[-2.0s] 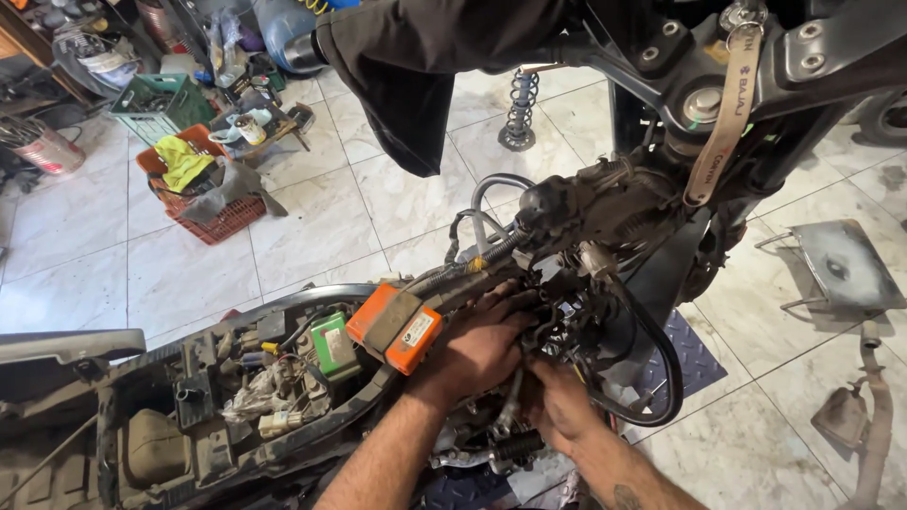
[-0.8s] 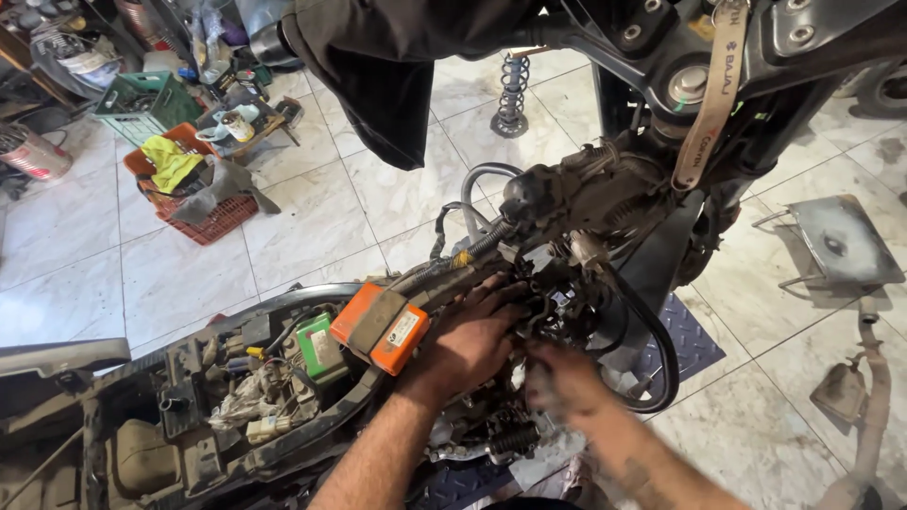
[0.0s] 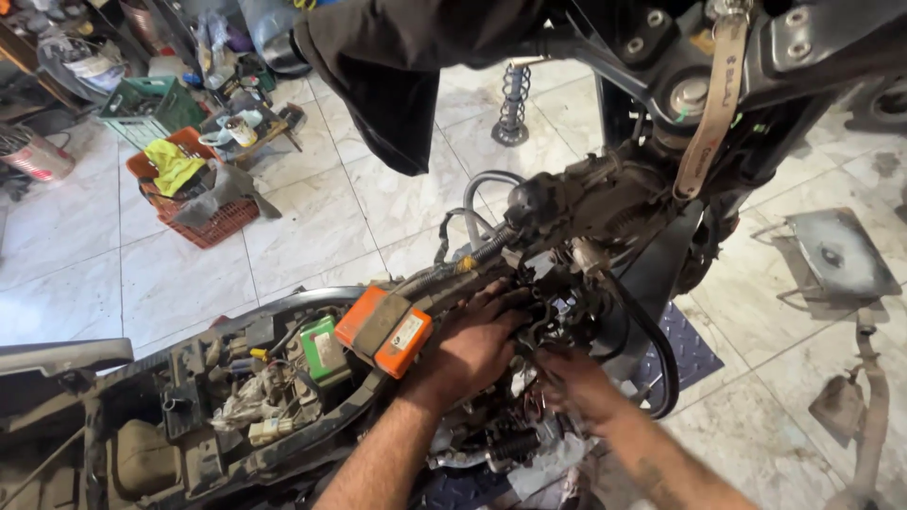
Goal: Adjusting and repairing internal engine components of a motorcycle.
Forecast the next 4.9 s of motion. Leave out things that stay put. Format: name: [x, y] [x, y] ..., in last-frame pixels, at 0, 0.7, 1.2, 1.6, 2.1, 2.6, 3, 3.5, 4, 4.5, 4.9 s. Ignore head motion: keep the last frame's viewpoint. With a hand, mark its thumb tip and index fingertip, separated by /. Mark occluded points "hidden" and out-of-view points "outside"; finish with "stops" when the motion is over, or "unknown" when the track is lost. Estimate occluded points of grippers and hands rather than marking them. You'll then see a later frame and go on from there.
metal wrench: [548, 380] [519, 404] [488, 388] [560, 380] [516, 398] [554, 387] [515, 402] [562, 368] [528, 407] [571, 377] [523, 398]
left hand: [509, 344]/[525, 307] [510, 344]/[526, 309] [508, 345]/[527, 309] [506, 345]/[524, 311] [508, 347]/[525, 305] [508, 351]/[523, 334] [512, 349]/[527, 331] [510, 351]/[517, 339] [509, 346]/[525, 324] [508, 343]/[522, 310] [509, 345]/[514, 322]
right hand: [542, 346]/[538, 352] [527, 370]/[520, 365] [518, 357]/[511, 354] [550, 362]/[552, 376] [526, 359]/[518, 358] [544, 370]/[536, 374] [519, 369]/[512, 365] [548, 343]/[543, 351] [529, 364]/[518, 360] [570, 350]/[558, 354] [522, 365]/[512, 364]

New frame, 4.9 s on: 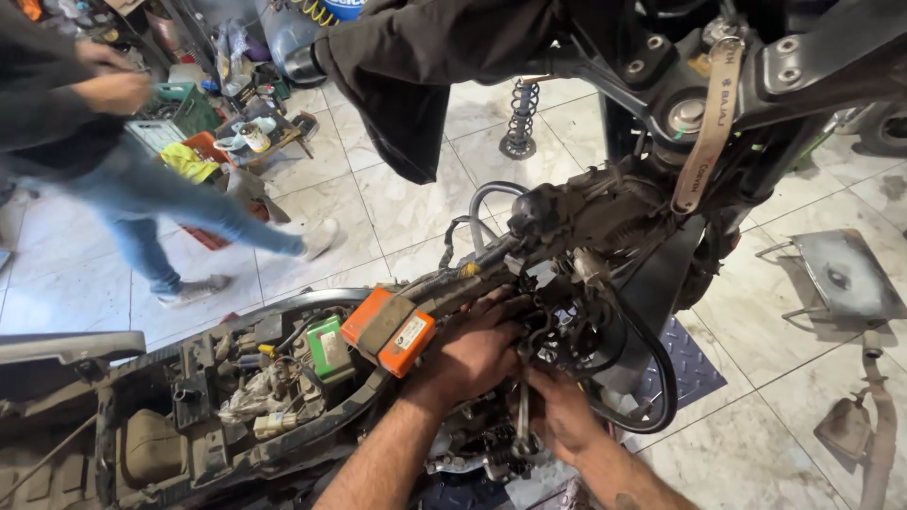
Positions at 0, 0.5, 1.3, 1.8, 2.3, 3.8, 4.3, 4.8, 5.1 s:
metal wrench: [523, 407] [515, 399] [565, 394] [571, 386] [528, 391] [526, 402] [569, 397] [579, 384] [552, 399]
left hand: [510, 353]/[516, 330] [512, 353]/[519, 332] [514, 357]/[521, 340] [515, 359]/[523, 335] [513, 361]/[524, 342] [514, 362]/[526, 341] [513, 360]/[526, 341] [514, 363]/[525, 349] [513, 364]/[529, 342]
right hand: [522, 374]/[513, 373] [528, 363]/[518, 363] [549, 348]/[538, 354] [554, 356]/[548, 363] [534, 354]/[525, 357] [530, 366]/[520, 363] [550, 362]/[536, 370] [565, 356]/[556, 365] [545, 366]/[536, 370]

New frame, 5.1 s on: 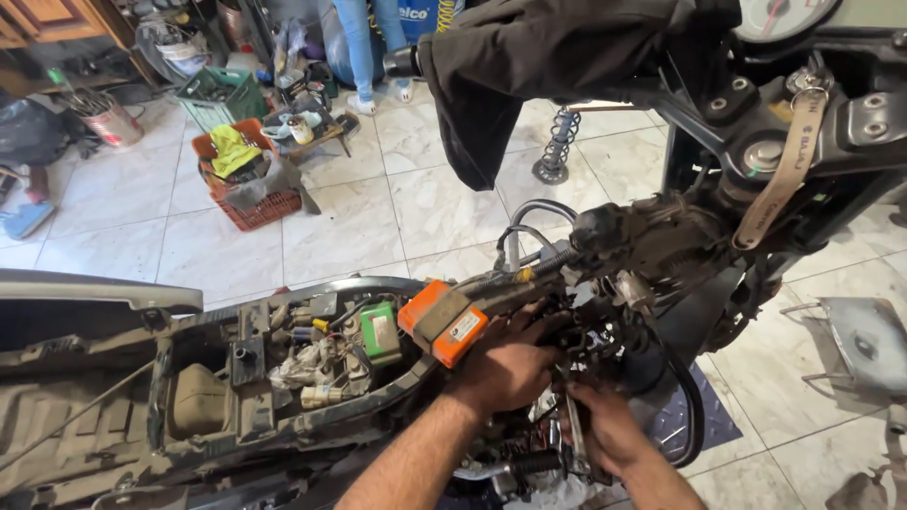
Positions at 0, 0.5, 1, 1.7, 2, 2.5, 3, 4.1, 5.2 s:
metal wrench: [574, 424] [591, 408] [540, 416] [553, 425] [573, 422] [545, 419] [588, 423] [532, 418] [713, 501]
left hand: [545, 380]/[563, 361] [546, 379]/[559, 362] [549, 381]/[556, 362] [546, 378]/[565, 335] [550, 378]/[563, 342] [546, 381]/[560, 355] [544, 375]/[561, 340] [546, 377]/[558, 343] [572, 376]/[552, 361]
right hand: [570, 389]/[560, 392] [584, 383]/[576, 377] [551, 382]/[542, 378] [558, 384]/[548, 386] [575, 381]/[565, 382] [558, 380]/[548, 379] [572, 387]/[562, 392] [560, 382]/[552, 378] [702, 491]/[696, 499]

